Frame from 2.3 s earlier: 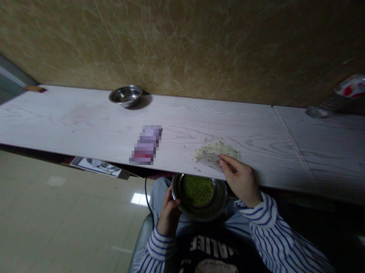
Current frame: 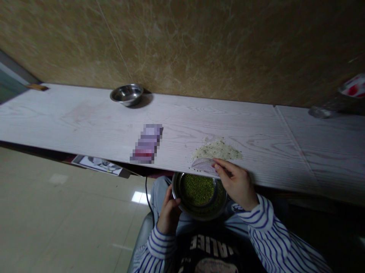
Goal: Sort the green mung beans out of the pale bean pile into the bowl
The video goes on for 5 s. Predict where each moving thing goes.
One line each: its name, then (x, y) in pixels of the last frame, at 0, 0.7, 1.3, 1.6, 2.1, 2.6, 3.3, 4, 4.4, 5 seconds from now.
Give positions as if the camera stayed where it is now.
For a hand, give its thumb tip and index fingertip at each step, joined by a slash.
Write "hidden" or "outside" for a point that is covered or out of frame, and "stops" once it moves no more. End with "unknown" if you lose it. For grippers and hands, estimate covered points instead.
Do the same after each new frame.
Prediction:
clear plastic protractor: (205, 165) (207, 164) (209, 155) (207, 160) (210, 163) (205, 166) (206, 166) (211, 161) (206, 162) (205, 161)
right hand: (216, 165)/(210, 161) (219, 167)/(213, 161) (222, 156)/(215, 151) (219, 159)/(212, 154) (224, 164)/(217, 159) (217, 166)/(211, 161) (220, 167)/(214, 162) (223, 163)/(217, 158) (219, 164)/(213, 159) (218, 163)/(211, 158)

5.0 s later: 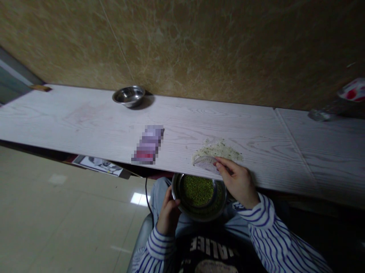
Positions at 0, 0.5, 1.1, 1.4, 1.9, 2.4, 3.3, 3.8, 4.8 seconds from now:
steel bowl of green mung beans: (199, 196) (200, 197) (199, 196) (199, 196) (200, 196) (199, 197) (206, 200) (207, 200) (209, 201)
clear plastic protractor: (206, 162) (205, 165) (204, 166) (204, 167) (204, 166) (213, 160) (233, 140) (221, 143) (250, 156)
left hand: (179, 199)/(178, 183) (179, 199)/(178, 182) (179, 200)/(177, 182) (178, 199)/(178, 183) (179, 200)/(178, 182) (179, 198)/(179, 182) (185, 198)/(184, 183) (186, 198)/(186, 183) (189, 198)/(189, 182)
right hand: (218, 164)/(212, 159) (217, 166)/(211, 161) (217, 167)/(211, 162) (216, 167)/(210, 162) (216, 167)/(209, 163) (225, 162)/(220, 157) (240, 140)/(238, 137) (229, 143)/(224, 139) (254, 157)/(256, 153)

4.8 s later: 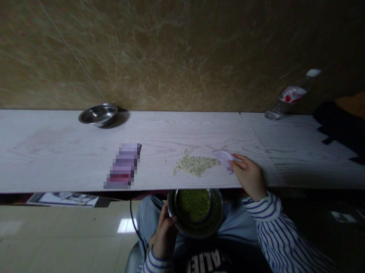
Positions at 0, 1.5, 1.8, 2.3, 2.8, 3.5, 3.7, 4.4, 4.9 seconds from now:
clear plastic protractor: (225, 159) (213, 171) (209, 177) (203, 166) (199, 167) (198, 172) (199, 164) (197, 168) (204, 172)
pile of pale grains mixed with mung beans: (197, 165) (191, 165) (192, 166) (190, 163) (189, 162) (191, 161) (189, 160) (189, 161) (192, 162)
right hand: (228, 160)/(230, 155) (221, 170)/(218, 167) (219, 173)/(214, 172) (212, 162)/(208, 162) (208, 163)/(203, 162) (208, 167)/(202, 166) (209, 161)/(205, 160) (207, 164)/(201, 163) (216, 169)/(210, 167)

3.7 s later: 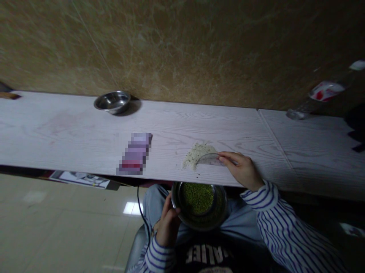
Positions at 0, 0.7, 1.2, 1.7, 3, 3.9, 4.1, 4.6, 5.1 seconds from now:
clear plastic protractor: (210, 159) (208, 163) (216, 168) (215, 169) (211, 174) (221, 162) (214, 163) (208, 172) (218, 162)
right hand: (221, 158)/(216, 156) (219, 160)/(213, 159) (228, 167)/(222, 164) (228, 169)/(222, 166) (222, 175)/(217, 171) (231, 164)/(227, 159) (226, 164)/(221, 160) (221, 171)/(216, 167) (228, 163)/(224, 159)

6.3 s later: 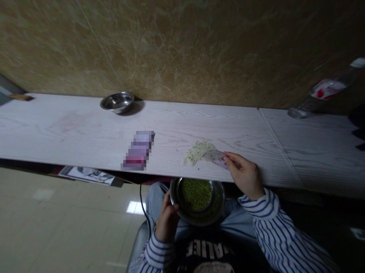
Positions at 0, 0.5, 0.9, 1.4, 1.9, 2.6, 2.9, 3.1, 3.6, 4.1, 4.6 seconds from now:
clear plastic protractor: (215, 158) (211, 164) (212, 162) (210, 164) (206, 168) (205, 164) (211, 159) (211, 158) (208, 162) stops
right hand: (225, 159)/(222, 155) (223, 163)/(219, 160) (223, 162)/(219, 158) (222, 164)/(217, 160) (218, 167)/(213, 163) (217, 165)/(213, 160) (221, 161)/(217, 156) (221, 159)/(217, 155) (219, 162)/(215, 158) (217, 164)/(212, 160) (216, 162)/(212, 158)

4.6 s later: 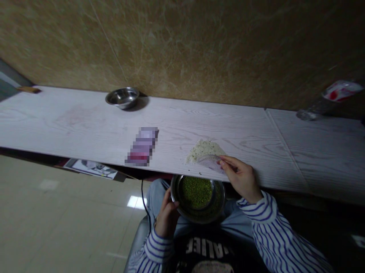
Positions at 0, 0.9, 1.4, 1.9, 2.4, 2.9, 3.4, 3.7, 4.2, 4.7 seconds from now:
clear plastic protractor: (210, 162) (207, 160) (206, 162) (208, 161) (207, 163) (214, 157) (211, 159) (210, 162) (207, 166) (199, 164)
right hand: (219, 162)/(216, 158) (219, 160)/(214, 156) (218, 163)/(213, 158) (219, 161)/(214, 157) (217, 163)/(212, 159) (224, 158)/(221, 154) (222, 161)/(217, 156) (220, 161)/(215, 158) (219, 166)/(215, 162) (210, 164)/(206, 160)

